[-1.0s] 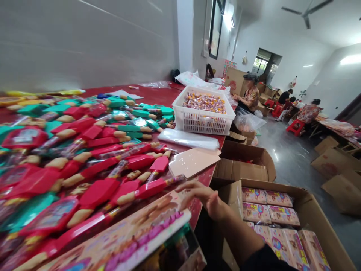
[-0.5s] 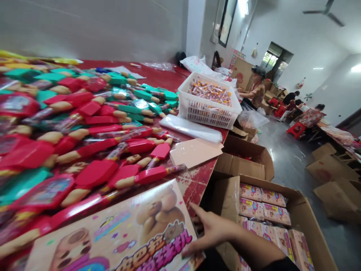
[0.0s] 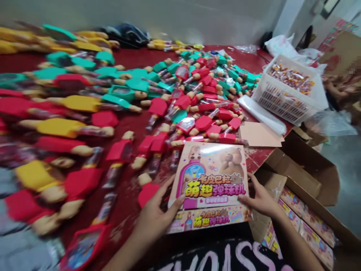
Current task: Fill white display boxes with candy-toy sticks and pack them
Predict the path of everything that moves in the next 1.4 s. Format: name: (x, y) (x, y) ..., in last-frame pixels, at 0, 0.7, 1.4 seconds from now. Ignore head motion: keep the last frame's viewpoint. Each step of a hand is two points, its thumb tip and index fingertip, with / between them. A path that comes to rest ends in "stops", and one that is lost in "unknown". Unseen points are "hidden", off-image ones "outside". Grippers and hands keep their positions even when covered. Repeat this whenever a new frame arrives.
left hand: (179, 193)/(176, 175) (181, 223)/(182, 197) (190, 225)/(185, 193)
right hand: (238, 198)/(240, 176) (239, 219)/(237, 184) (246, 210)/(241, 169)

